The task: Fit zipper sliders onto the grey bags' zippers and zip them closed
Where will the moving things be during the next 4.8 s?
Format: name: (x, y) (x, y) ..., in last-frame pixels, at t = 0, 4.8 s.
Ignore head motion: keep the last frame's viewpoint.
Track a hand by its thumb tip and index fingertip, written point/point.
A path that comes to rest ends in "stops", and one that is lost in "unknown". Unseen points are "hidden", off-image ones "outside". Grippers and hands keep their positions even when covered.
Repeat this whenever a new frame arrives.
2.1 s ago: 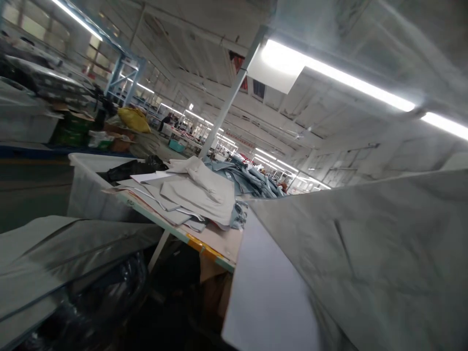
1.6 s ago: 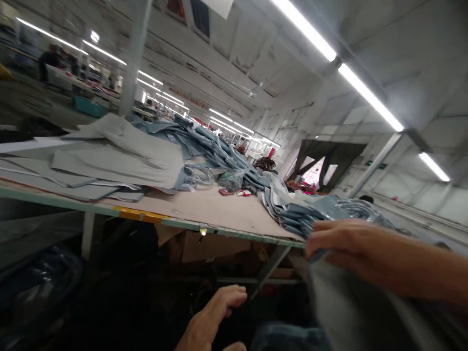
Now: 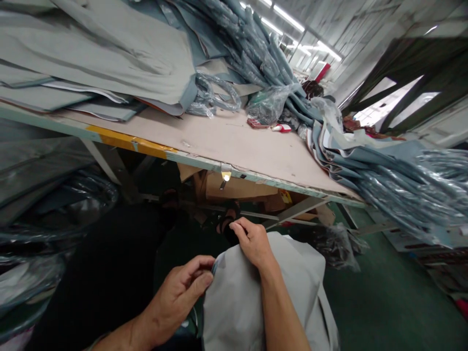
grey fabric bag panel with blue zipper edge: (263, 297) (272, 248)
left hand: (213, 268)/(218, 268) (143, 181)/(114, 189)
right hand: (234, 223)/(231, 232) (201, 262)/(212, 268)

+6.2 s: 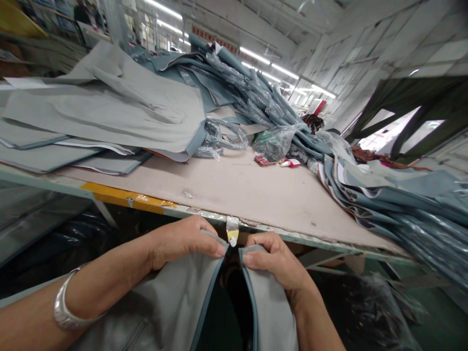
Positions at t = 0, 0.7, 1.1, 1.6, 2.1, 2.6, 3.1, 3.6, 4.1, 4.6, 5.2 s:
grey fabric bag panel with blue zipper edge: (269, 307) (265, 300) (263, 301) (261, 304) (262, 307) (260, 302) (258, 300) (257, 296) (254, 294) (255, 293) (259, 292)
grey bag panel with zippered pocket: (157, 307) (161, 302) (165, 302) (168, 304) (169, 305) (174, 301) (176, 299) (178, 296) (179, 295) (182, 293) (184, 289)
left hand: (225, 255)/(208, 255) (226, 252)/(211, 254) (227, 254)/(213, 254) (230, 249)/(215, 253) (232, 248)/(219, 253) (233, 245)/(222, 251) (236, 244)/(226, 249) (236, 241)/(226, 245) (233, 242)/(222, 249) (233, 241)/(225, 249) (237, 217)/(227, 226)
right hand: (243, 261)/(255, 265) (238, 256)/(249, 261) (237, 255)/(248, 259) (236, 250)/(247, 258) (236, 250)/(246, 257) (236, 247)/(246, 256) (236, 242)/(244, 252) (237, 239)/(244, 248) (241, 246)/(247, 254) (242, 246)/(247, 256) (245, 220)/(248, 233)

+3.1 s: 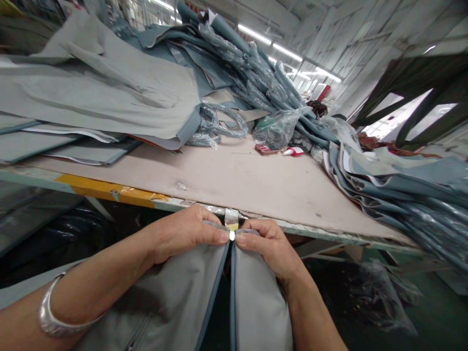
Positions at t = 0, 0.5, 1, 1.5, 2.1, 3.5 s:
grey fabric bag panel with blue zipper edge: (260, 300) (259, 295) (255, 292) (256, 291) (261, 290) (260, 304)
grey bag panel with zippered pocket: (167, 302) (170, 298) (170, 296) (174, 294) (176, 290) (159, 309)
small silver zipper slider: (232, 235) (232, 235) (232, 235) (232, 235) (232, 235) (223, 279)
left hand: (234, 239)/(224, 243) (235, 236)/(224, 240) (231, 236)/(219, 244) (232, 235)/(222, 243) (235, 209)/(225, 219) (247, 235)/(236, 236)
right hand: (235, 237)/(244, 246) (236, 233)/(244, 242) (240, 240)/(247, 248) (241, 240)/(247, 250) (245, 212)/(248, 226) (264, 238)/(263, 229)

